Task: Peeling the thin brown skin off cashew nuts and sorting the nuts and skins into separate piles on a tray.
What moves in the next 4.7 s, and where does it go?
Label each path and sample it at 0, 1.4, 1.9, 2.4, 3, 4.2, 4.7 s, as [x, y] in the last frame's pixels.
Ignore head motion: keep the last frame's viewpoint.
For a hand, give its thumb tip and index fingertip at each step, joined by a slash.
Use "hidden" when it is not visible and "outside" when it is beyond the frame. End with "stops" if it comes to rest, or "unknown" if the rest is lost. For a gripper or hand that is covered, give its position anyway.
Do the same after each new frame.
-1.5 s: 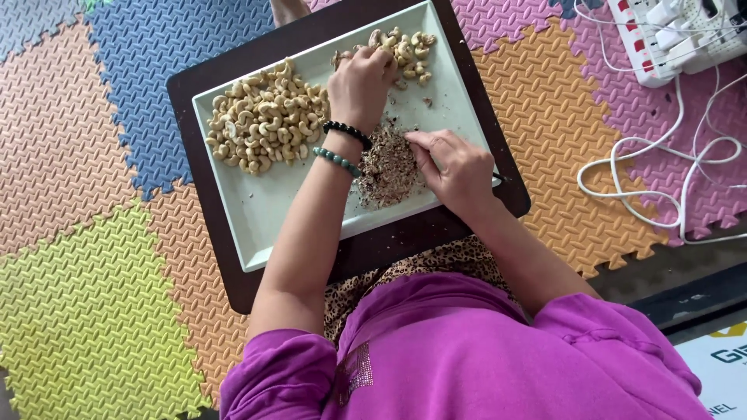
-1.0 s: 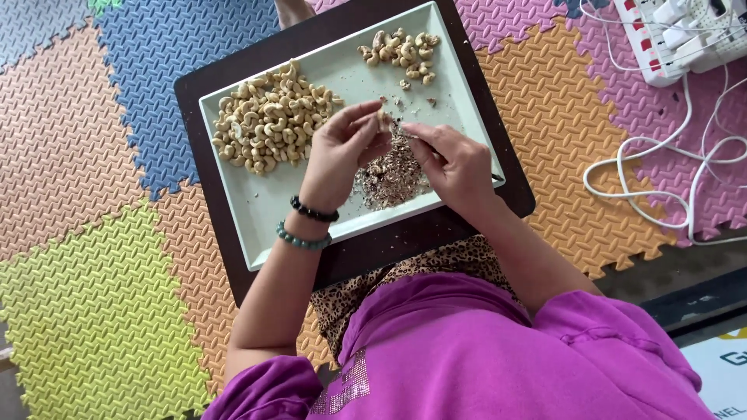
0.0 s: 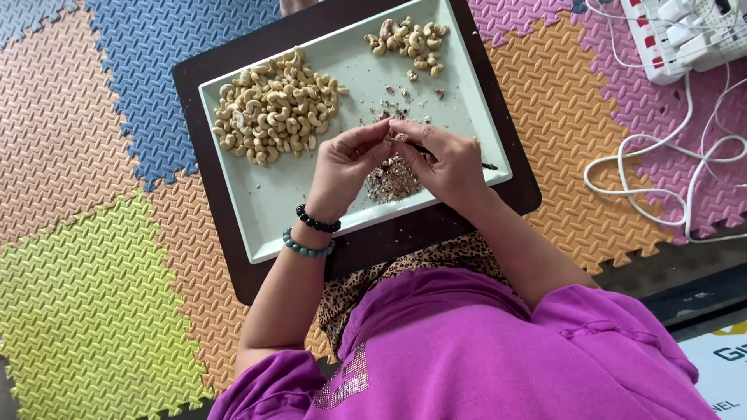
small black-handled knife: [427, 150] [422, 151] [492, 160] [427, 143] [423, 154] [488, 168] [418, 151]
left hand: [388, 148]/[385, 123] [383, 142]/[384, 121] [382, 140]/[386, 126] [369, 129]/[383, 115] [371, 137]/[376, 121] stops

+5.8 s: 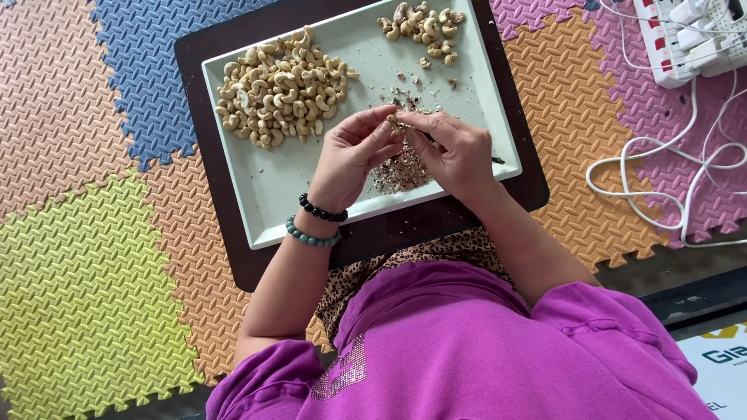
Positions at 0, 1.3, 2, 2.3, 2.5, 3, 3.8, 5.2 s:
small black-handled knife: [431, 139] [497, 157] [496, 156] [499, 157] [439, 149] [442, 141] [494, 157] [469, 119]
left hand: [386, 125]/[390, 109] [386, 126]/[393, 115] [387, 126]/[393, 116] [387, 128]/[395, 116] [387, 129]/[395, 117] [381, 128]/[389, 122] [428, 69]/[439, 60] [396, 80]/[403, 75]
right hand: [408, 129]/[400, 116] [409, 135]/[398, 119] [410, 136]/[401, 122] [415, 130]/[404, 119] [410, 135]/[403, 124] [420, 128]/[412, 117] [405, 164]/[394, 149] [447, 105]/[450, 88]

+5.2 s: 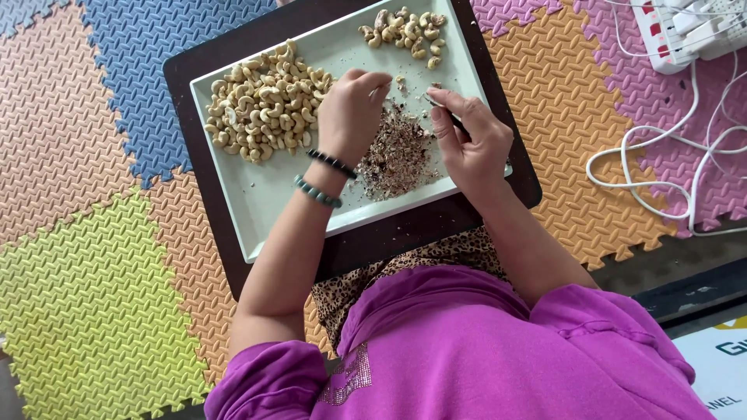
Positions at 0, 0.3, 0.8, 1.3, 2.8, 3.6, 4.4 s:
small black-handled knife: [456, 121] [460, 123] [442, 127] [447, 132] [492, 156] [492, 160] [432, 145]
small cashew piece: [400, 83] [404, 91] [411, 103] hidden hidden hidden hidden
left hand: [385, 87]/[392, 81] [393, 71]/[394, 79] [401, 114]/[408, 104] [370, 42]/[373, 50] [387, 136]/[387, 115] [394, 142]/[389, 118] [381, 132]/[384, 112]
right hand: [435, 109]/[435, 92] [437, 107]/[437, 89] [420, 116]/[417, 96] [423, 119]/[418, 103] [404, 136]/[395, 128] stops

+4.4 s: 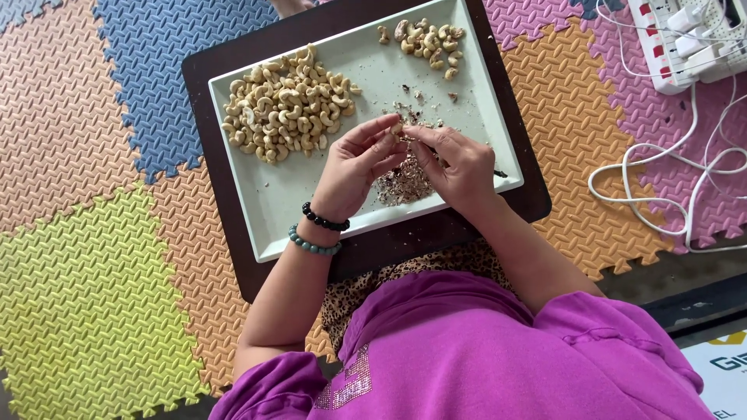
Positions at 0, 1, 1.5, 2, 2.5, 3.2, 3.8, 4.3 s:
small black-handled knife: [439, 153] [497, 170] [441, 156] [444, 158] [438, 153] [432, 151] [498, 172] [501, 171]
left hand: [388, 138]/[392, 118] [394, 142]/[396, 127] [393, 138]/[396, 122] [391, 139]/[396, 123] [392, 138]/[396, 127] [398, 145]/[398, 124] [402, 146]/[398, 129] [404, 146]/[399, 131]

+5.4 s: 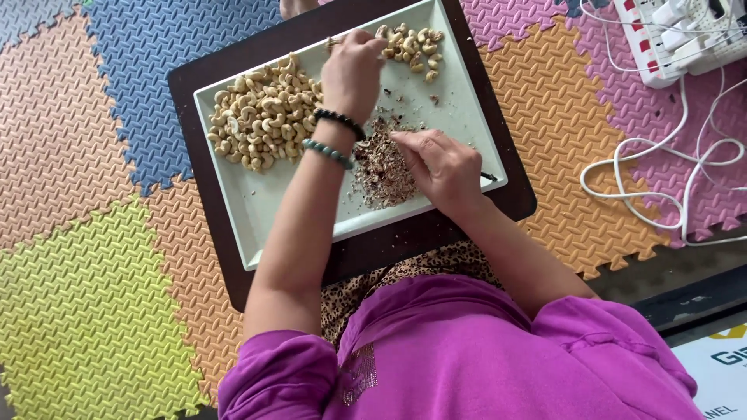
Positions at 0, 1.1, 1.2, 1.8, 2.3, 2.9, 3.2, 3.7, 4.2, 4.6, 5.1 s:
small black-handled knife: [486, 176] [418, 148] [419, 148] [421, 147] [482, 166] [431, 146] [423, 154] [420, 153] [422, 157] [477, 172] [485, 165]
left hand: [381, 54]/[386, 45] [375, 138]/[381, 123] [376, 138]/[381, 123] [378, 140]/[384, 128] [378, 140]/[382, 129] [382, 144]/[385, 131] [381, 141]/[382, 128] [384, 145]/[377, 128] [314, 119]/[318, 103] [388, 49]/[412, 32] [365, 98]/[366, 88]
right hand: [401, 145]/[395, 134] [395, 140]/[388, 129] [396, 140]/[389, 129] [397, 137]/[392, 129] [395, 141]/[389, 132] [400, 134]/[395, 127] [397, 142]/[388, 131] [395, 143]/[386, 132] [394, 148]/[387, 142] [391, 153]/[383, 141] [404, 126]/[398, 108]

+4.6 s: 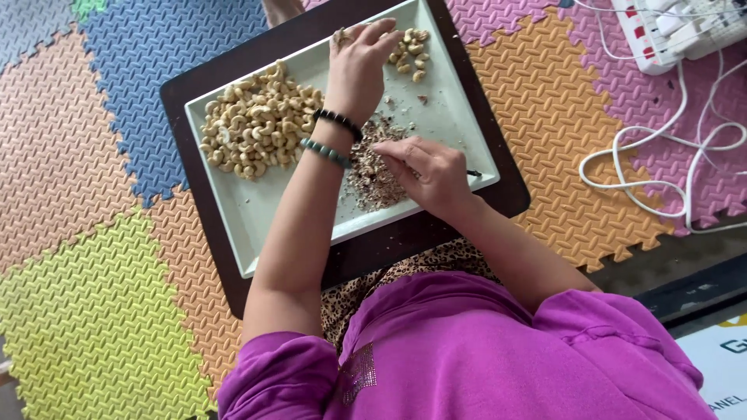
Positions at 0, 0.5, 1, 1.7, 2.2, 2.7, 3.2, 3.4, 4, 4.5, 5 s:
small black-handled knife: [472, 173] [479, 165] [473, 166] [411, 153] [411, 153] [411, 150] [475, 161] [475, 161] [411, 149] stops
left hand: [379, 53]/[403, 35] [357, 103]/[358, 93] [375, 154]/[366, 119] [373, 155]/[369, 127] [374, 153]/[370, 126] [371, 146]/[369, 122] [374, 148]/[373, 126] stops
right hand: [385, 157]/[376, 146] [396, 129]/[390, 112] [383, 147]/[377, 139] [383, 146]/[379, 139] [385, 147]/[380, 138] [388, 145]/[382, 133] stops

